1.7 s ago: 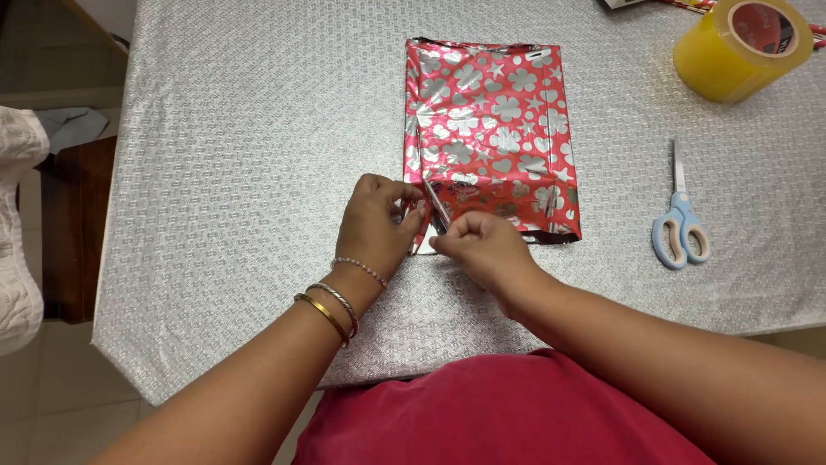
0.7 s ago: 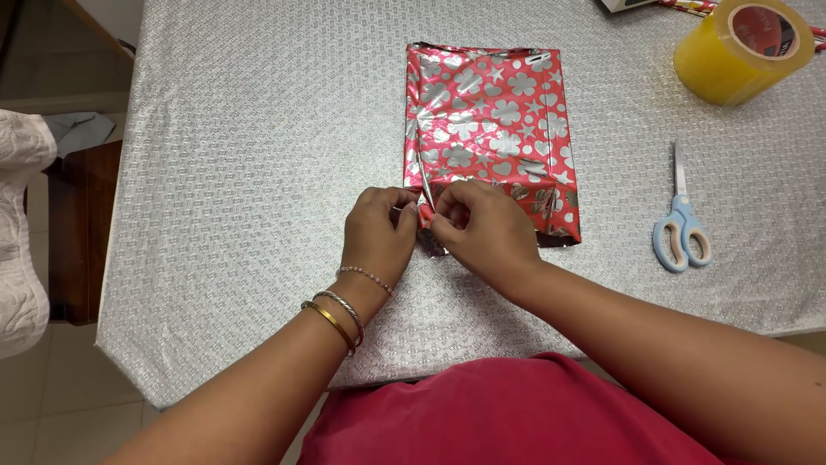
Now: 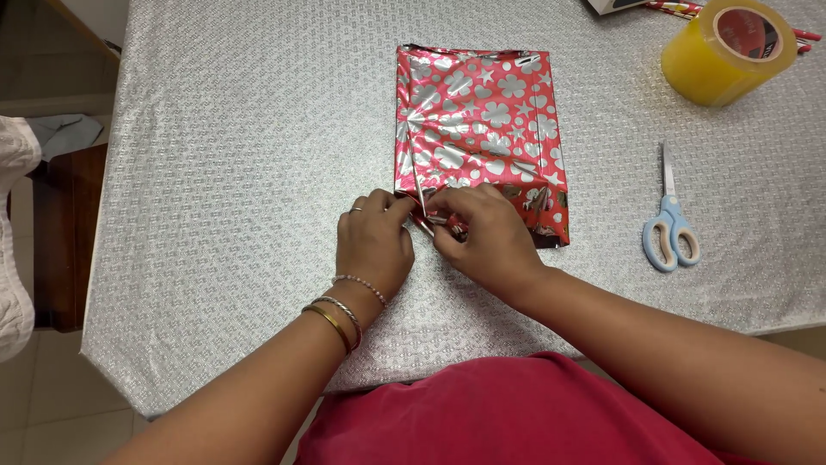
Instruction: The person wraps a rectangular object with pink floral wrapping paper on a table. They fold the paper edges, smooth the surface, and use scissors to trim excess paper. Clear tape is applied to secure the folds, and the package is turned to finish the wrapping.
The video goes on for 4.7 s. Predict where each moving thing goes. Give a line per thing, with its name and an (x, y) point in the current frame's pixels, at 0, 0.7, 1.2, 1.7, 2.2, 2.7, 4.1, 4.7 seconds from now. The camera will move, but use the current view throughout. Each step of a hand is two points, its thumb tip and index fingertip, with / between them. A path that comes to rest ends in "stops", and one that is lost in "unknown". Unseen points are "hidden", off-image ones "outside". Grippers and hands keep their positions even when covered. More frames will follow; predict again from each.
left hand: (399, 228)/(413, 205) (414, 216)/(393, 202) (410, 227)/(412, 215) (401, 205)/(411, 169) (403, 189)/(411, 187) (401, 212)/(416, 208) (398, 219)/(407, 208) (405, 220)/(412, 211)
right hand: (439, 231)/(431, 207) (437, 240)/(431, 206) (431, 227)/(426, 199) (438, 246)/(422, 226) (458, 237)/(444, 224) (449, 246)/(427, 219) (554, 222)/(543, 208) (547, 229)/(539, 208)

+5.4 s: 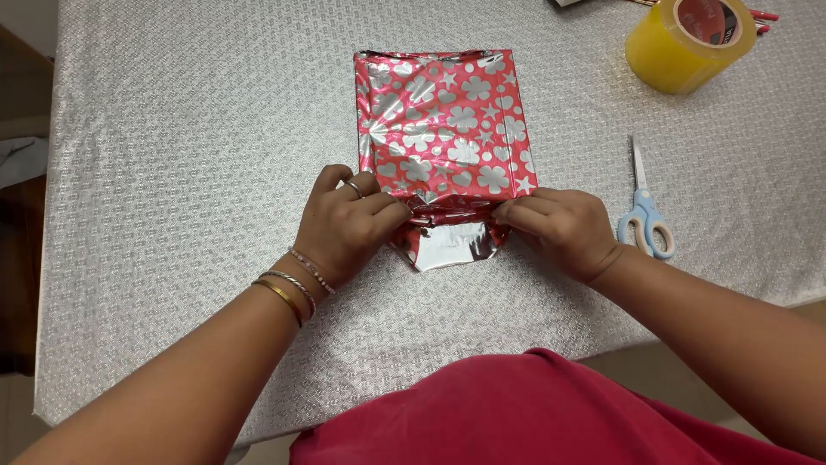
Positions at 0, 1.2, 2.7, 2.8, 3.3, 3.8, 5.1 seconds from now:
left hand: (395, 218)/(395, 217) (386, 237)/(385, 222) (380, 248)/(379, 244) (385, 247)/(384, 243) (395, 235)/(389, 228) (390, 225)/(383, 218) (385, 189)/(378, 180)
right hand: (509, 225)/(502, 217) (525, 224)/(509, 213) (519, 234)/(515, 221) (520, 236)/(515, 223) (516, 234)/(513, 218) (515, 218)/(518, 207) (503, 188)/(509, 179)

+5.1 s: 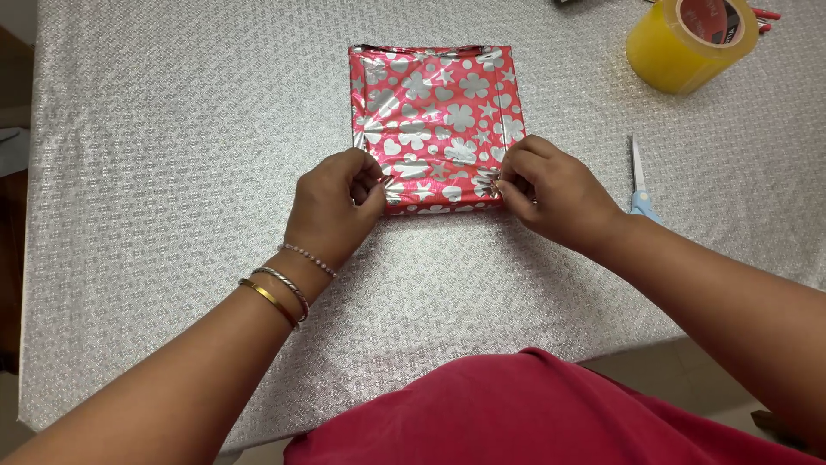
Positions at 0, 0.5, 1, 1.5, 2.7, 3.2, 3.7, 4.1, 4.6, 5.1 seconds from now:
left hand: (381, 187)/(375, 178) (433, 242)/(447, 235) (455, 260)/(462, 194) (456, 257)/(457, 196) (403, 209)/(391, 200) (402, 188)/(382, 184) (400, 186)/(379, 181) (378, 176)/(361, 166) (443, 256)/(450, 205) (444, 245)/(446, 195)
right hand: (501, 188)/(507, 178) (502, 190)/(507, 179) (501, 189)/(509, 182) (475, 217)/(459, 187) (478, 195)/(483, 185) (476, 195)/(478, 185) (473, 193)/(472, 174) (483, 196)/(437, 191) (477, 201)/(449, 185) (485, 173)/(481, 156)

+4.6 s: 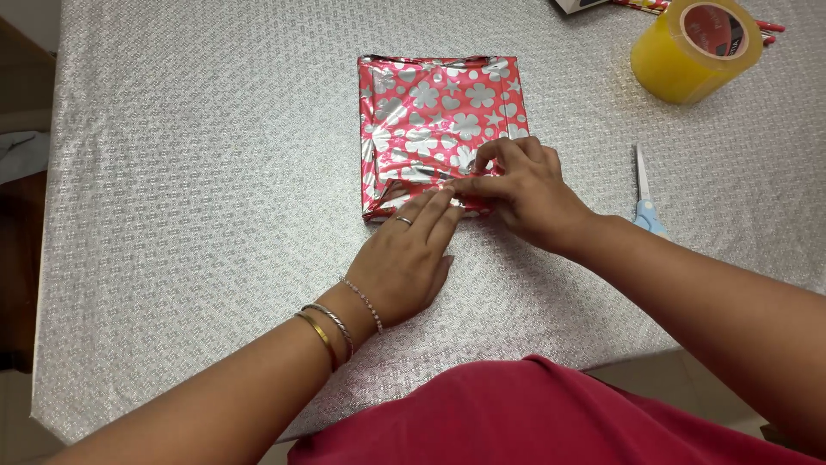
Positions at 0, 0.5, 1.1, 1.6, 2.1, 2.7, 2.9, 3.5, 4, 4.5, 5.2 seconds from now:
light blue scissors: (645, 212) (645, 212) (645, 212) (660, 218) (706, 193) (761, 109) (768, 83) (762, 85) (751, 100) (692, 169) (702, 192)
small piece of clear tape: hidden hidden hidden hidden hidden hidden hidden hidden (651, 112) (594, 129) (608, 148)
left hand: (451, 258)/(458, 207) (451, 247)/(453, 198) (455, 244)/(454, 199) (453, 234)/(448, 195) (452, 226)/(446, 192) (453, 225)/(446, 191) (453, 224)/(443, 192) (450, 224)/(442, 191) (451, 223)/(442, 189) (455, 220)/(447, 184) (456, 223)/(448, 184)
right hand: (484, 204)/(456, 188) (492, 177)/(488, 160) (660, 159)/(669, 166) (650, 264)/(673, 265) (730, 215)/(718, 221) (792, 92)/(785, 129) (784, 59)/(795, 105) (769, 60)/(788, 93) (790, 81)/(784, 103) (707, 185)/(702, 192) (713, 161)/(687, 214)

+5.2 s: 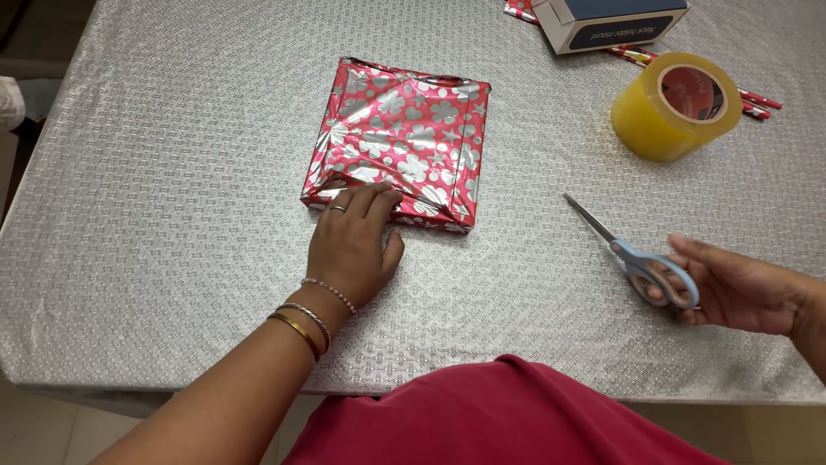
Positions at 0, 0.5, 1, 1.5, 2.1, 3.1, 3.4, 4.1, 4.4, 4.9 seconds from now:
light blue scissors: (629, 254) (628, 231) (618, 246) stops
small piece of clear tape: (573, 201) (564, 192) (575, 187) (557, 191) (560, 190) (429, 168) (404, 176) (402, 186) (399, 187) (405, 178)
left hand: (394, 233)/(394, 195) (396, 232)/(396, 196) (393, 232)/(394, 194) (392, 233)/(394, 196) (391, 233)/(393, 195) (369, 213)/(379, 165) (365, 206)/(377, 160) (362, 204)/(373, 149) (364, 205)/(376, 150) (363, 195)/(371, 145)
right hand: (666, 234)/(637, 281) (639, 223)/(667, 248) (589, 192)/(584, 184) (556, 189)/(556, 196) (558, 182)/(553, 196) (428, 162)/(428, 158) (412, 179)/(407, 173) (409, 189)/(407, 176) (404, 197)/(409, 176) (406, 172)/(427, 156)

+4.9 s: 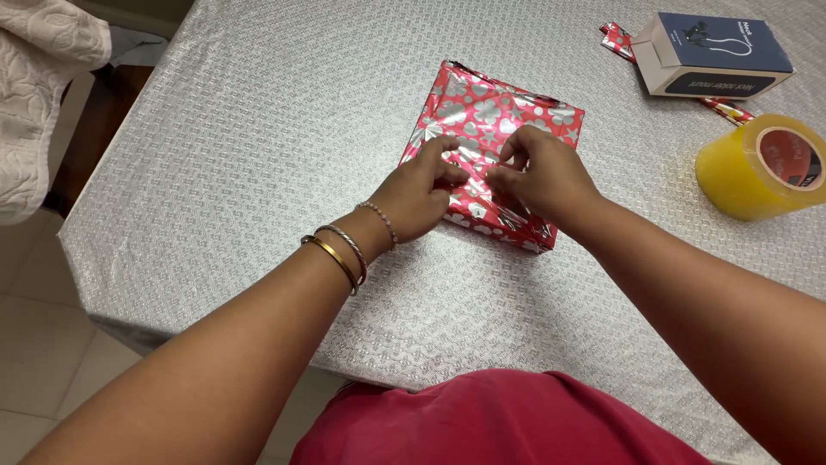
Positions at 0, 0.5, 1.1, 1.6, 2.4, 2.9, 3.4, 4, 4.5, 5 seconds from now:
box wrapped in pink floral foil paper: (492, 155) (495, 157) (500, 174) (519, 225) (572, 131) (508, 208) (482, 209) (516, 228) (541, 244) (541, 249)
left hand: (439, 192)/(454, 145) (450, 185)/(450, 152) (427, 181)/(414, 169) (470, 261)/(429, 228) (534, 130)/(527, 134) (456, 205)/(448, 210) (426, 184)/(422, 176) (453, 207)/(428, 181) (478, 242)/(463, 190) (483, 241)/(463, 190)
right hand: (485, 177)/(508, 165) (516, 203)/(545, 187) (553, 230)/(564, 223) (594, 253)/(582, 261) (616, 205)/(653, 154) (497, 322)/(516, 258) (577, 248)/(588, 229) (587, 268)/(615, 244) (559, 277)/(582, 229) (611, 273)/(637, 236)

